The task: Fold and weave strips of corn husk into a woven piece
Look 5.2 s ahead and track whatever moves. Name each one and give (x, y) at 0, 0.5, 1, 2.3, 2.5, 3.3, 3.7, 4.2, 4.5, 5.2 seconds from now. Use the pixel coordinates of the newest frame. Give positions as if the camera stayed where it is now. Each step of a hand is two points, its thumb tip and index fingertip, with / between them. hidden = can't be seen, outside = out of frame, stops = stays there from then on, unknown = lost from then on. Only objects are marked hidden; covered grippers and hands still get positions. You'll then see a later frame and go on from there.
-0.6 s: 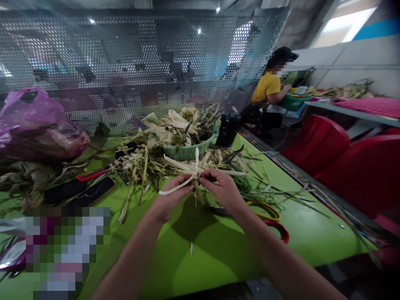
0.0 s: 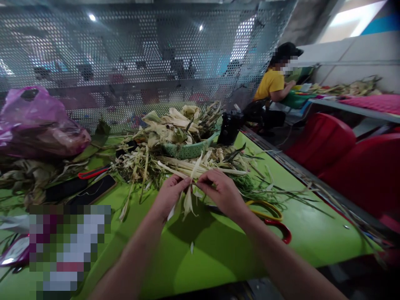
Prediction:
woven corn husk strips: (191, 180) (186, 182) (183, 179) (194, 181) (196, 181) (196, 181) (193, 182) (190, 184) (194, 185) (199, 183)
left hand: (193, 179)/(192, 181) (187, 174)/(186, 177) (186, 173)/(183, 176) (198, 182)/(200, 181) (198, 183)/(198, 179) (202, 190)/(205, 178) (195, 180)/(198, 172) (196, 189)/(197, 190) (200, 194)/(204, 190) (198, 189)/(207, 191)
right hand: (198, 183)/(200, 187) (192, 187)/(195, 187) (194, 188)/(192, 187) (202, 179)/(204, 181) (203, 178)/(205, 181) (202, 182)/(200, 174) (197, 185)/(199, 185) (196, 189)/(189, 188) (197, 185)/(198, 184) (206, 176)/(204, 176)

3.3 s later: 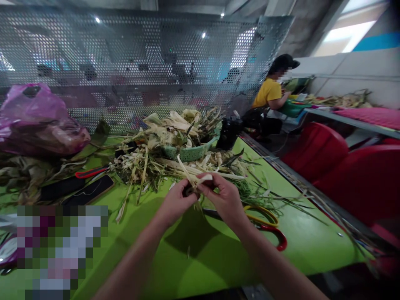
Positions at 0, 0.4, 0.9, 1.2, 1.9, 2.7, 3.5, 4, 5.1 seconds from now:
woven corn husk strips: (195, 184) (192, 184) (189, 187) (193, 187) (198, 186) (190, 191) (190, 192) (192, 187) (195, 182)
left hand: (201, 193)/(204, 182) (194, 183)/(197, 175) (195, 191)/(195, 193) (198, 197)/(203, 193) (197, 192)/(206, 195) (194, 197)/(192, 198) (197, 197)/(190, 199) (191, 189)/(196, 191) (193, 188)/(200, 190)
right hand: (201, 185)/(199, 177) (196, 188)/(198, 188) (195, 192)/(188, 190) (196, 187)/(197, 187) (205, 179)/(203, 179) (197, 190)/(194, 190) (201, 189)/(197, 192) (202, 187)/(198, 188) (196, 189)/(198, 176)

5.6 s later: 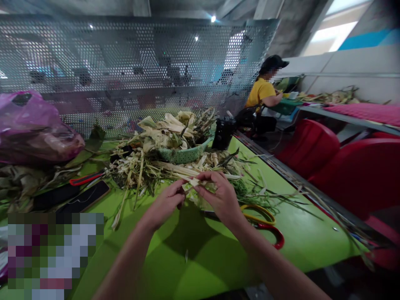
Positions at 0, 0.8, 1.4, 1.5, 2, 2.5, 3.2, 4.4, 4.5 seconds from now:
woven corn husk strips: (191, 183) (186, 184) (182, 180) (183, 180) (194, 186) (196, 193) (189, 184) (188, 187) (188, 188)
left hand: (184, 198)/(194, 182) (185, 185)/(188, 190) (180, 181)/(182, 185) (180, 182)/(182, 185) (194, 191)/(202, 192) (195, 198)/(204, 199) (189, 187)/(192, 189) (183, 192)/(185, 196) (184, 192)/(186, 197)
right hand: (196, 185)/(198, 180) (197, 187)/(199, 172) (202, 184)/(205, 188) (204, 183)/(207, 187) (202, 178)/(203, 181) (197, 185)/(198, 188) (193, 187)/(198, 194) stops

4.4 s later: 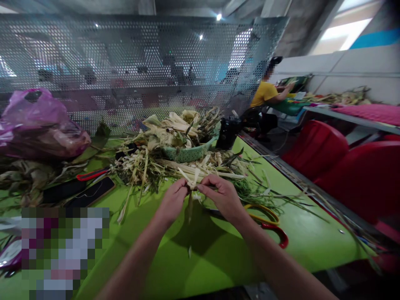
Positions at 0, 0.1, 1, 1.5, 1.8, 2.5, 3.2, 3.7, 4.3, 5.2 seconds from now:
woven corn husk strips: (193, 185) (192, 185) (200, 187) (202, 189) (204, 191) (194, 185) (194, 185) (198, 183) (197, 181) (195, 181)
left hand: (187, 189)/(189, 193) (188, 190)/(190, 194) (202, 194)/(200, 200) (202, 199)/(209, 200) (205, 202)/(205, 206) (201, 190)/(201, 186) (198, 193)/(199, 194) (194, 186)/(193, 187) stops
right hand: (199, 185)/(203, 192) (200, 185)/(203, 190) (202, 181)/(206, 182) (200, 185)/(199, 183) (201, 184)/(205, 185) (200, 184)/(204, 187) (198, 186)/(197, 187) (197, 185)/(196, 182) stops

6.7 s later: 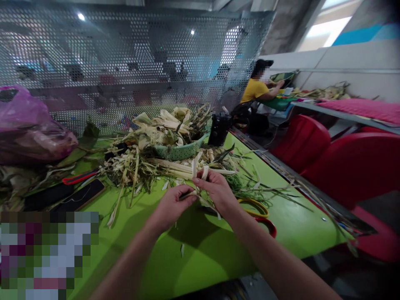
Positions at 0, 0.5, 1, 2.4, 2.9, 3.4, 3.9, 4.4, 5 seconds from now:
woven corn husk strips: (197, 188) (186, 180) (184, 179) (178, 177) (185, 181) (186, 182) (184, 179) (181, 179) (168, 173)
scissors with yellow and red handles: (246, 214) (246, 214) (246, 214) (246, 214) (246, 214) (246, 214) (246, 214) (246, 214) (245, 205)
left hand: (199, 197)/(199, 199) (185, 182)/(186, 184) (184, 182)/(185, 180) (177, 178)/(179, 176) (186, 183)/(185, 182) (188, 184)/(188, 185) (184, 181)/(182, 182) (181, 182)/(181, 182) (168, 174)/(168, 177)
right hand: (193, 179)/(197, 178) (189, 183)/(192, 185) (192, 179)/(193, 179) (190, 183)/(187, 182) (189, 184)/(190, 184) (190, 182)/(192, 184) (189, 179)/(189, 181) (184, 185)/(186, 185) (222, 224)/(207, 209)

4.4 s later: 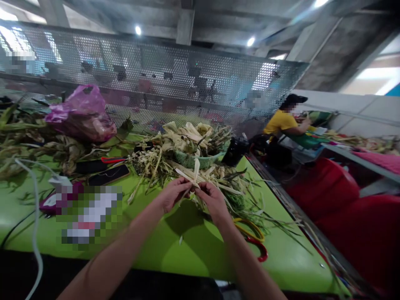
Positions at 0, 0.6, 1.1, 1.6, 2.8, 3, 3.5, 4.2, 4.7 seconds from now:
woven corn husk strips: (194, 182) (184, 175) (182, 174) (186, 177) (190, 183) (189, 184) (190, 184) (189, 178) (193, 181)
scissors with yellow and red handles: (243, 233) (243, 222) (233, 207) (235, 203) stops
left hand: (194, 184)/(193, 185) (185, 176)/(183, 178) (182, 174)/(182, 176) (187, 177)/(186, 179) (191, 187)/(193, 185) (193, 189)/(197, 186) (194, 187)/(195, 185) (191, 178)/(190, 181) (193, 186)/(194, 188)
right hand: (195, 188)/(196, 189) (219, 231)/(209, 215) (218, 191)/(214, 185) (189, 180)/(190, 185) (192, 183)/(194, 182) (192, 182)/(192, 182) (191, 182)/(192, 183) (192, 180)/(193, 183) (193, 180)/(193, 179)

